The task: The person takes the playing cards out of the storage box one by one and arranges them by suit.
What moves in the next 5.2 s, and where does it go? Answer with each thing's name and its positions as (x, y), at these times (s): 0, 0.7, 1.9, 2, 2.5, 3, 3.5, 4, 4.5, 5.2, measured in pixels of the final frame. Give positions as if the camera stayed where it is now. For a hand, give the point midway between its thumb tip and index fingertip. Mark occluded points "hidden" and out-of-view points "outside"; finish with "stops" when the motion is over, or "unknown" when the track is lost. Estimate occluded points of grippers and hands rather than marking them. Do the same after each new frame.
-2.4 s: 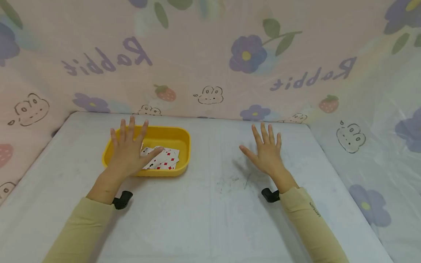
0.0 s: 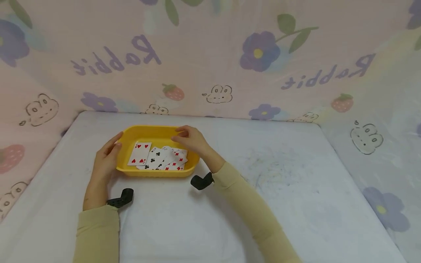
three of clubs card: (157, 155) (157, 155) (159, 144) (161, 142) (180, 131) (205, 128) (216, 133) stops
right hand: (174, 135) (148, 142) (165, 136) (165, 133) (183, 120) (207, 118) (217, 123) (219, 128) (208, 120) (171, 127)

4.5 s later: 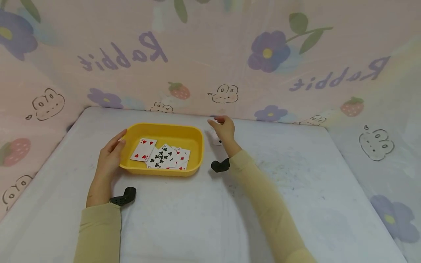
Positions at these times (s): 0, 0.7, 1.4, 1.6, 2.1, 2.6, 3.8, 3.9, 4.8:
nine of clubs card: (162, 156) (162, 156) (162, 156) (163, 157) (164, 146) (193, 132) (220, 156) stops
right hand: (213, 120) (176, 126) (165, 149) (168, 152) (172, 135) (198, 119) (221, 146) (221, 147) (201, 131)

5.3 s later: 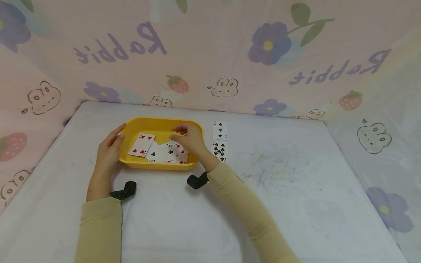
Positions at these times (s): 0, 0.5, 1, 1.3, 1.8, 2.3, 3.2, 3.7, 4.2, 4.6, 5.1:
two of clubs card: (162, 153) (161, 153) (162, 153) (165, 153) (182, 142) (200, 144) (219, 177) stops
right hand: (172, 134) (162, 150) (165, 156) (168, 151) (184, 132) (205, 134) (224, 168) (225, 170) (213, 152) (187, 138) (160, 146)

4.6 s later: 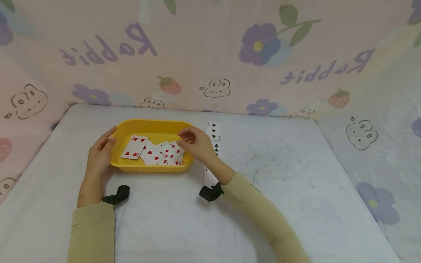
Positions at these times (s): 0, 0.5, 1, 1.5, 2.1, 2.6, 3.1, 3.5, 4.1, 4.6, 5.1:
three of hearts card: (151, 153) (151, 153) (151, 152) (158, 147) (182, 131) (214, 125) (232, 130) stops
right hand: (180, 140) (153, 148) (154, 154) (163, 145) (188, 131) (219, 126) (237, 131) (239, 134) (236, 133) (219, 128) (191, 128)

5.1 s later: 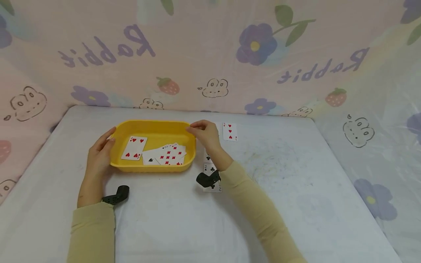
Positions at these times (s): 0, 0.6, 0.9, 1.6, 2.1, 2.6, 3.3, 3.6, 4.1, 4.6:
four of hearts card: (134, 148) (134, 148) (134, 148) (133, 148) (139, 138) (162, 130) (208, 140) (223, 146) (233, 151) (231, 152)
right hand: (189, 128) (153, 134) (145, 139) (142, 145) (148, 131) (171, 122) (216, 132) (230, 137) (240, 143) (238, 146)

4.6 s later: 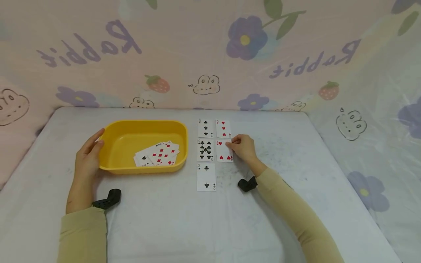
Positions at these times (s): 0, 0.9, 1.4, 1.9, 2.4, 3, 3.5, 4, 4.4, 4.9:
seven of diamonds card: (164, 155) (164, 155) (164, 155) (164, 155) (157, 157) (164, 155) (160, 138) (188, 131) (216, 128) (235, 126)
right hand: (231, 144) (207, 133) (175, 130) (152, 139) (150, 152) (158, 148) (168, 127) (196, 122) (223, 120) (242, 122)

